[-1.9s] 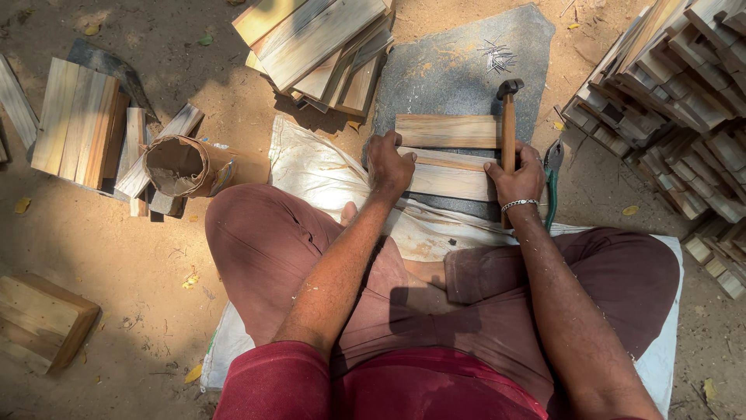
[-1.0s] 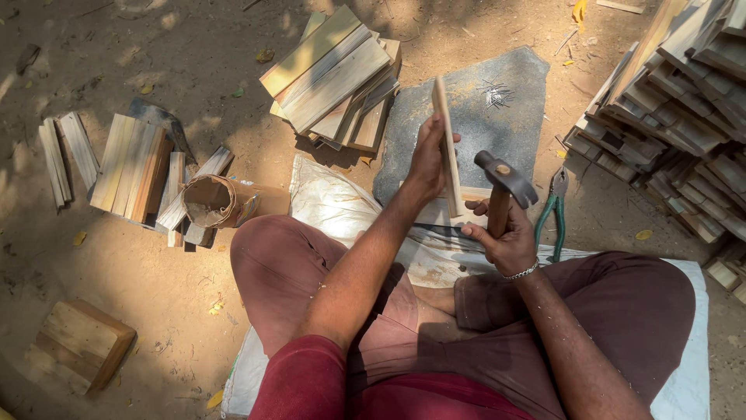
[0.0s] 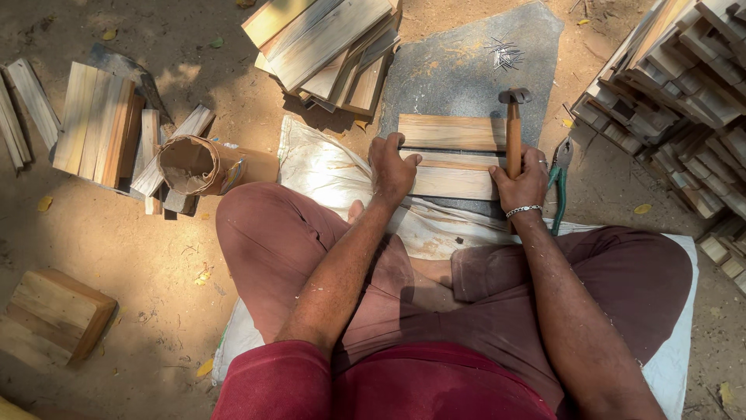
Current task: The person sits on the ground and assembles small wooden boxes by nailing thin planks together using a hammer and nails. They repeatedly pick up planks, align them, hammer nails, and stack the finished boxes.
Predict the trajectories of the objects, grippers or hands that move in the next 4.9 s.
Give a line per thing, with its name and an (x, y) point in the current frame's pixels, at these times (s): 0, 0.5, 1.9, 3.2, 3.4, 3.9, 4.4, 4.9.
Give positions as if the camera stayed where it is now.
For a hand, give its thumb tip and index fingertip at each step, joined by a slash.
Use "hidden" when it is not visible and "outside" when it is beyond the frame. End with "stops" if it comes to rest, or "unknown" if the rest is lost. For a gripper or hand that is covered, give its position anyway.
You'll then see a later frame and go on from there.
claw hammer with wooden handle: (514, 142) (518, 140) (503, 78) (581, 169) (693, 229) (530, 185) (542, 204) (713, 264)
pale panel of joined planks: (451, 176) (451, 178) (466, 175) (482, 164) (481, 164) (480, 167) (474, 172) (594, 176)
orange-grained wooden plank: (452, 132) (452, 132) (452, 132) (485, 155) (486, 153) (482, 156) (476, 163) (600, 167)
left hand: (418, 158)/(403, 139) (416, 158)/(402, 145) (441, 200)/(445, 148) (414, 165)/(425, 155) (415, 165)/(425, 153) (415, 169)/(427, 156) (416, 170)/(428, 161) (580, 170)/(584, 159)
right hand: (492, 167)/(515, 151) (489, 167)/(515, 158) (532, 94)/(539, 87) (555, 194)/(562, 199) (585, 214)/(604, 206) (529, 221)/(551, 218) (522, 231)/(540, 238) (675, 294)/(661, 273)

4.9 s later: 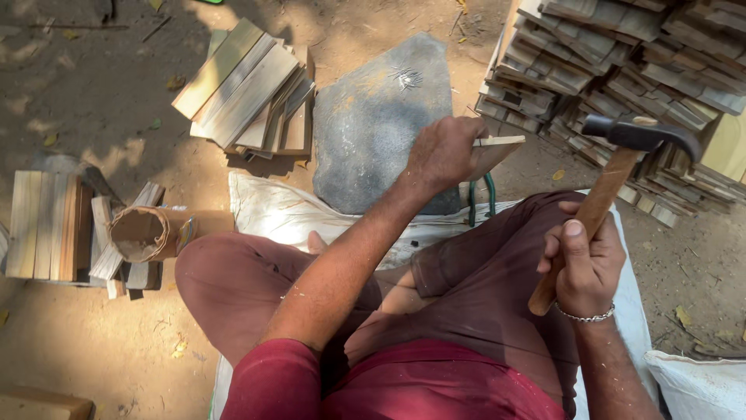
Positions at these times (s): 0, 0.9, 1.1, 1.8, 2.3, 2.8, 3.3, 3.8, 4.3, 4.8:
claw hammer with wooden handle: (604, 192) (561, 204) (445, 169) (420, 234) stops
pale panel of joined planks: (495, 148) (417, 184) (412, 155) (577, 177) outside outside hidden hidden hidden hidden
orange-grained wooden plank: (498, 140) (416, 175) (409, 149) (529, 166) (719, 101) outside hidden hidden hidden hidden
pale wooden plank: (253, 96) (253, 96) (253, 96) (253, 96) (253, 96) (253, 96) (253, 96) (253, 96) (230, 108) (359, 140)
yellow wooden plank: (217, 68) (217, 68) (217, 68) (217, 68) (217, 68) (217, 68) (217, 68) (217, 68) (183, 77) (330, 101)
narrow whitish wooden plank: (234, 81) (234, 81) (234, 81) (234, 81) (234, 81) (234, 81) (234, 81) (234, 81) (202, 93) (327, 121)
left hand: (479, 145)/(479, 136) (373, 200)/(374, 187) (370, 187)/(369, 176) (440, 234)/(438, 204) (387, 225)/(385, 208) (370, 232)/(365, 219) (318, 177)/(296, 159) (240, 138)/(166, 131) (239, 128)/(162, 116) (345, 162)/(291, 121)
right hand: (572, 222)/(562, 210) (530, 235)/(529, 224) (449, 201)/(467, 196) (581, 228)/(646, 200) outside (700, 180)/(711, 177) (444, 199)/(453, 169) (294, 105)/(292, 75) (238, 60)/(235, 26) (387, 116)/(398, 86)

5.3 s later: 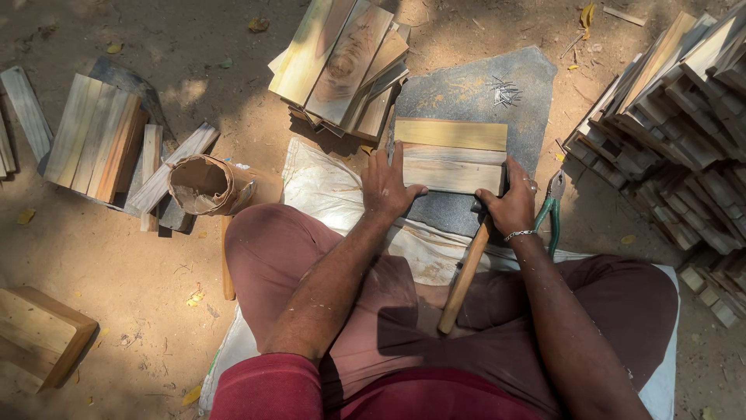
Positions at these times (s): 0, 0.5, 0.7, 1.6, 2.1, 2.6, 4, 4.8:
claw hammer with wooden handle: (467, 266) (467, 266) (467, 266) (498, 273) (536, 244) (508, 212) (508, 188) (524, 201)
pale wooden plank: (450, 176) (459, 172) (460, 175) (483, 166) (483, 166) (470, 173) stops
left hand: (428, 193)/(398, 143) (414, 185)/(403, 173) (419, 189)/(405, 168) (492, 102)/(488, 95) (460, 144)/(458, 141) (460, 165)/(458, 165) (461, 162)/(461, 161) (454, 175)/(453, 153)
right hand: (479, 190)/(509, 156) (493, 187)/(516, 163) (495, 187)/(514, 166) (496, 249)/(526, 225) (525, 247)/(532, 228) (502, 229)/(526, 194) (507, 216)/(527, 175) (501, 227)/(529, 190)

